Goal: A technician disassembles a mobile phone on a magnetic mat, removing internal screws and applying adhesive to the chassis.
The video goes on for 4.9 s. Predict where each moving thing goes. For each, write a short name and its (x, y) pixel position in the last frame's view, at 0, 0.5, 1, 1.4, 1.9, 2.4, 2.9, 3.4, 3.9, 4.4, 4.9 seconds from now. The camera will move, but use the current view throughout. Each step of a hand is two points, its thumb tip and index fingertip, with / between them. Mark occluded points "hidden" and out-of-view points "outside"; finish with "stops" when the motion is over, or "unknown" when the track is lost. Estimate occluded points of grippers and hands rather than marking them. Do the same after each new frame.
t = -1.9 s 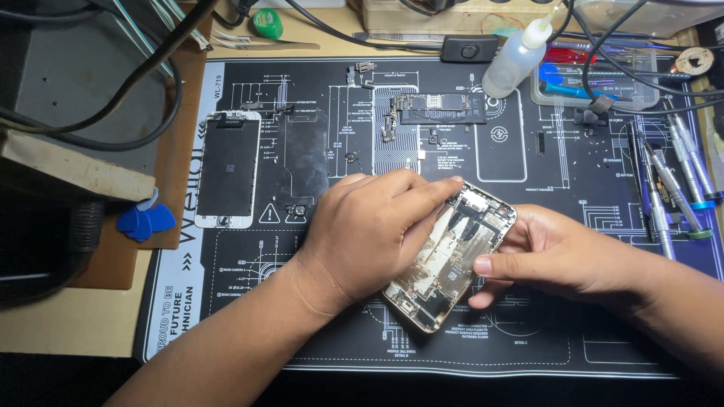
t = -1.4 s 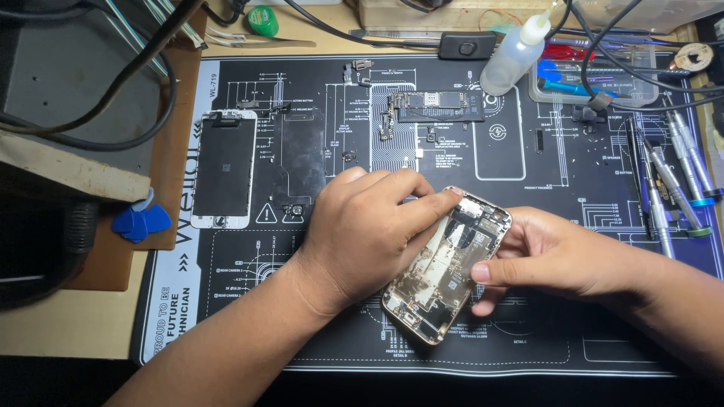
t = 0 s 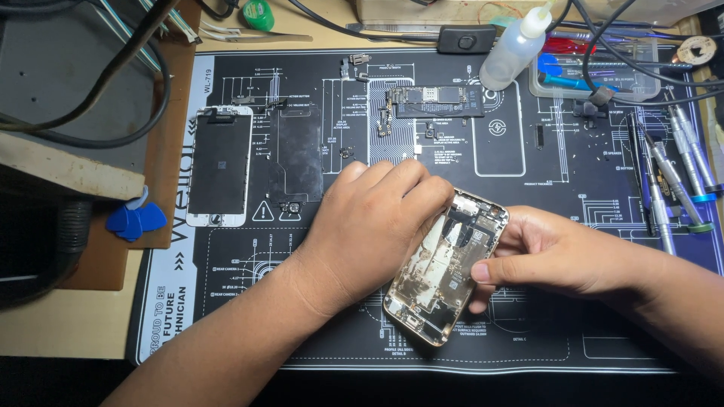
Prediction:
gold phone chassis: (446, 267) (448, 269) (449, 271) (451, 273) (453, 275) (452, 274) (453, 273) (452, 274) (453, 277) stops
left hand: (441, 208)/(431, 206) (440, 213)/(431, 207) (442, 217)/(431, 205) (441, 218)/(431, 208) (441, 220)/(434, 205) (439, 213)/(437, 199) (433, 207)/(444, 199) (430, 206)/(425, 217) (429, 210)/(434, 212) (434, 216)/(436, 211) (423, 218)/(434, 214)
right hand: (475, 277)/(467, 277) (477, 275)/(469, 280) (477, 276)/(471, 283) (478, 278)/(471, 285) (479, 277)/(472, 282) (478, 276)/(472, 286) (479, 276)/(471, 284) (475, 278)/(472, 285) (477, 281)/(474, 284) (478, 281)/(477, 289) (485, 282)/(478, 294)

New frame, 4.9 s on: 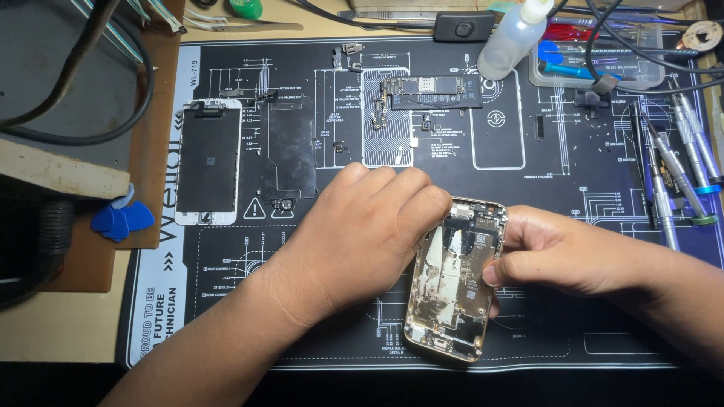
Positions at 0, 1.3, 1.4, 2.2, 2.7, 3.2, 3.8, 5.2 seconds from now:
gold phone chassis: (455, 278) (457, 280) (457, 280) (460, 281) (450, 263) (445, 255) (452, 254) (451, 258)
left hand: (420, 215)/(431, 209) (436, 218)/(434, 214) (436, 218)/(434, 214) (435, 221)/(433, 219) (441, 207)/(421, 176) (449, 210)/(413, 211) (432, 213)/(439, 185) (457, 213)/(447, 221)
right hand: (484, 279)/(477, 291) (491, 277)/(480, 276) (488, 279)/(485, 288) (492, 279)/(485, 287) (476, 273)/(460, 269) (469, 279)/(450, 267) (469, 292)/(440, 199) (464, 310)/(453, 212)

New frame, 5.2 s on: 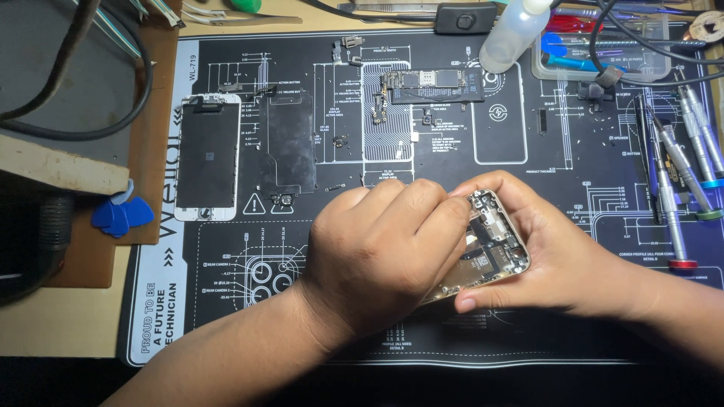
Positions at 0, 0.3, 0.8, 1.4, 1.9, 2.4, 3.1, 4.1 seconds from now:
left hand: (455, 207)/(446, 215) (457, 208)/(434, 224) (451, 211)/(436, 223) (452, 216)/(439, 222) (451, 219)/(438, 222) (449, 224)/(436, 222) (445, 223)/(437, 221) (440, 216)/(433, 219)

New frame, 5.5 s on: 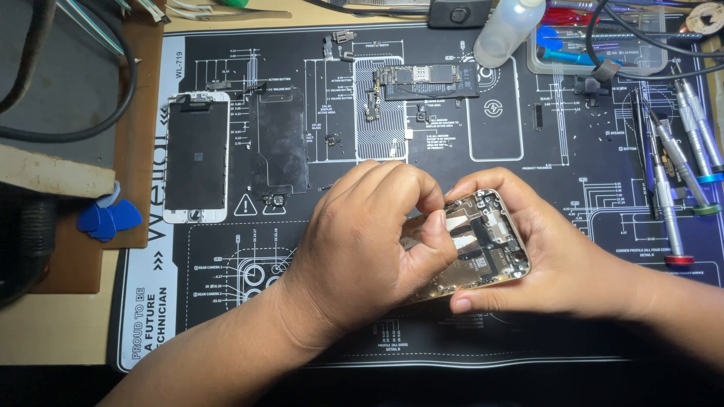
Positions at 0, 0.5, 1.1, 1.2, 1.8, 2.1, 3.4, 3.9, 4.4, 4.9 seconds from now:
gold phone chassis: (449, 251) (447, 257) (444, 283) (443, 286) (444, 293) (443, 292) (442, 292) (440, 287) (441, 293) (436, 289)
small black flex cable: hidden (429, 189) (400, 168) (404, 169) (426, 189) (400, 151) hidden (417, 189) stops
left hand: (435, 218)/(423, 216) (405, 201)/(400, 201) (374, 170)/(367, 181) (380, 175)/(373, 184) (407, 193)/(395, 191) (367, 162)/(362, 161) (427, 204)/(406, 208) (392, 236)/(365, 224) (419, 260)/(404, 261) (420, 264)/(437, 242)
right hand: (458, 305)/(453, 204) (458, 310)/(451, 215) (465, 336)/(468, 241) (465, 337)/(471, 245) (459, 341)/(473, 260) (460, 343)/(472, 257) (457, 341)/(474, 262) (459, 336)/(472, 250) (459, 346)/(468, 258) (478, 331)/(464, 251)

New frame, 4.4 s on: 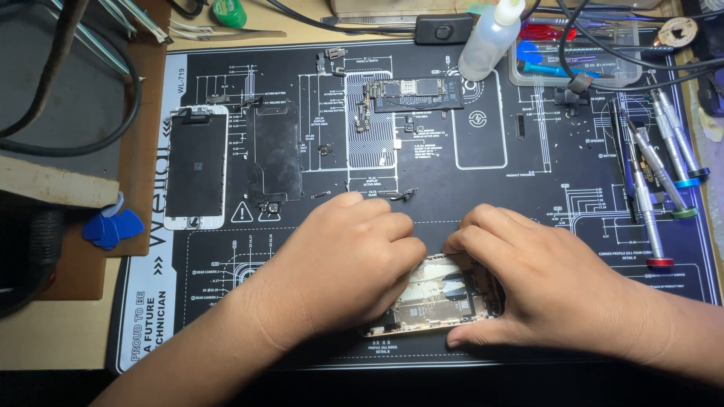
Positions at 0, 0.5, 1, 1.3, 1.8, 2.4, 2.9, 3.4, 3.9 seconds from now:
gold phone chassis: (429, 295) (424, 292) (428, 287) (423, 291) (434, 303) (430, 300) (416, 303) (406, 301) (412, 285)
left hand: (407, 263)/(392, 264) (407, 267)/(423, 246) (406, 264)/(429, 251) (402, 261)/(433, 254) (406, 266)/(426, 264) (403, 259)/(429, 262) (419, 280)/(422, 277) (403, 285)/(417, 285) (410, 264)/(412, 249)
right hand: (447, 348)/(456, 262) (465, 333)/(452, 255) (474, 256)/(456, 256) (470, 262)/(451, 260) (481, 271)/(450, 264) (480, 268)/(447, 265) (470, 293)/(450, 288) (461, 295)/(452, 288) (463, 269)/(437, 250)

